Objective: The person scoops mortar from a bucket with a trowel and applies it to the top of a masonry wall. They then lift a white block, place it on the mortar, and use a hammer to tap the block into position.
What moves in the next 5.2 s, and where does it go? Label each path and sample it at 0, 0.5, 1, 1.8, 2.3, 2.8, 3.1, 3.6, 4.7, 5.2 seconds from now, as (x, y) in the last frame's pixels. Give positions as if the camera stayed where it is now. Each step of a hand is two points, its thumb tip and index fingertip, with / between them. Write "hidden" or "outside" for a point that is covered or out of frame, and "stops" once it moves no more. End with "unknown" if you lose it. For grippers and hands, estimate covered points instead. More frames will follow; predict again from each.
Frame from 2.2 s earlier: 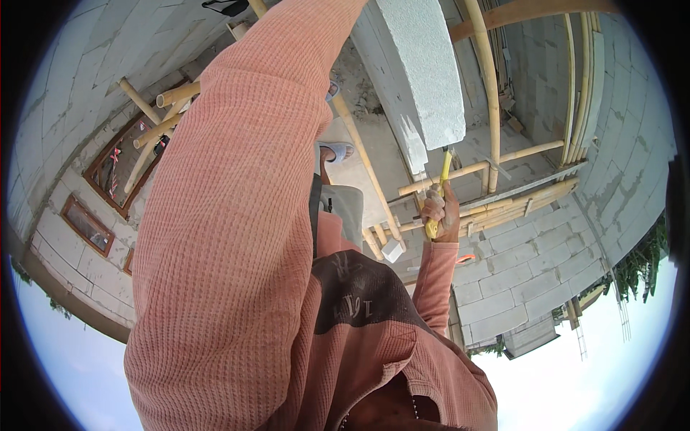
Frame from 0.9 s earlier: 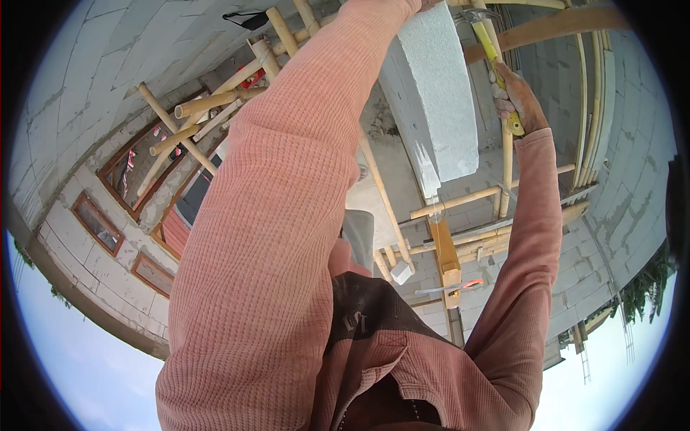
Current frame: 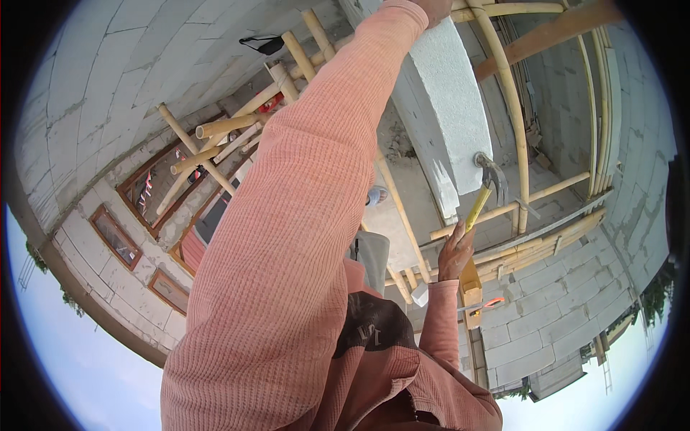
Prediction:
yellow-handled claw hammer: (482, 196) (481, 189) (425, 253) (382, 232) (367, 220) (376, 220) (376, 220) hidden hidden hidden
orange mortar bucket: hidden hidden (320, 102) (320, 102) (320, 102) (320, 102) (320, 102) (339, 102) (282, 142) (271, 142)
wooden-handled masonry trowel: hidden hidden (326, 114) (326, 114) (326, 114) (326, 114) (326, 114) (334, 112) (358, 32) (351, 74)
left hand: outside outside (400, 220)/(410, 196) (380, 210)/(393, 199) (377, 192)/(372, 183) (286, 110)/(280, 108) (286, 111)/(281, 111) (309, 107)/(308, 110) (283, 173)/(282, 172) (273, 174)/(274, 172)
right hand: (457, 219)/(457, 225) (457, 221)/(453, 224) (410, 271)/(396, 272) (370, 228)/(364, 228) (355, 213)/(355, 214) (357, 152)/(365, 148) (337, 134)/(351, 129) (327, 130)/(336, 125) (353, 64)/(363, 67) (366, 129)/(369, 122)

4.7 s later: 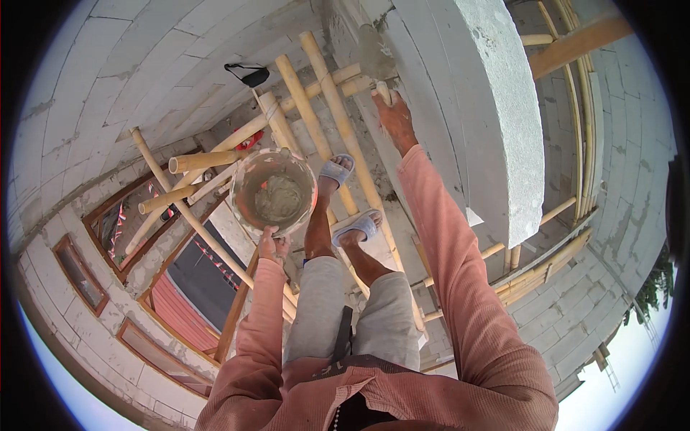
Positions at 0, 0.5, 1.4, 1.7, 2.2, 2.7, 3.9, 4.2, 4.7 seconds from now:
orange mortar bucket: (274, 192) (263, 191) (397, 181) (395, 159) (312, 106) (243, 125) (248, 135) stops
wooden-handled masonry trowel: (376, 60) (389, 106) (401, 246) (439, 234) hidden outside outside outside outside
left hand: (273, 229)/(271, 228) (263, 231)/(263, 227) (339, 230)/(327, 211) (333, 219)/(335, 199) (280, 193)/(284, 170) (226, 198)/(232, 183) (241, 202)/(249, 190) (244, 202)/(250, 188) (237, 201)/(246, 189)
right hand: (369, 98)/(376, 103) (405, 178)/(401, 170) (424, 280)/(423, 254) (486, 298)/(454, 276) (547, 52)/(558, 38) outside/(479, 8) (468, 31)/(473, 38) (405, 40)/(430, 11) outside

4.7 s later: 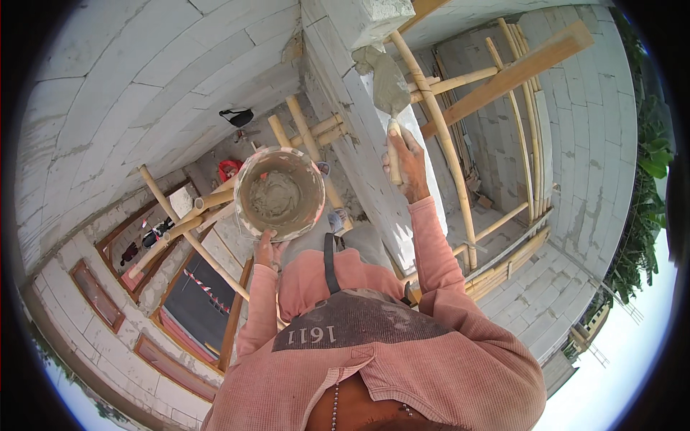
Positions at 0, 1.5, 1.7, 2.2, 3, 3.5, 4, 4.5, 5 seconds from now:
orange mortar bucket: (279, 194) (285, 182) (288, 179) (320, 154) (361, 185) (323, 156) (322, 104) (316, 94) (306, 99)
wooden-handled masonry trowel: (390, 91) (386, 94) (385, 83) (441, 144) (351, 211) (405, 200) (462, 141) (401, 112) (388, 102)
left hand: (272, 230)/(273, 222) (267, 220)/(269, 212) (269, 215)/(270, 207) (281, 195)/(278, 179) (313, 225)/(315, 208) (283, 200)/(289, 192) (292, 143)/(294, 126) (304, 128)/(296, 115) (297, 131)/(286, 120)
right hand: (394, 131)/(393, 124) (396, 130)/(388, 132) (386, 118)/(392, 115) (438, 210)/(441, 194) (364, 259)/(372, 236) (413, 262)/(417, 238) (457, 188)/(456, 168) (414, 150)/(409, 133) (411, 135)/(404, 119)

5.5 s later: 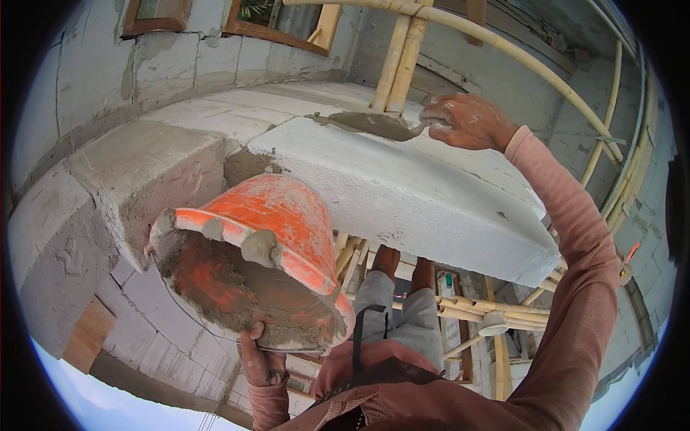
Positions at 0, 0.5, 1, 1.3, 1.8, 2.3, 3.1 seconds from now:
wooden-handled masonry trowel: (378, 126) (335, 112) (318, 97) (310, 120) (343, 99) (302, 113) (411, 114)
right hand: (431, 128)/(423, 114) (361, 107)/(374, 98) (364, 105)/(354, 81) (359, 121)/(346, 112) (376, 100)/(382, 100) (342, 117)/(351, 106) (456, 143)/(451, 121)

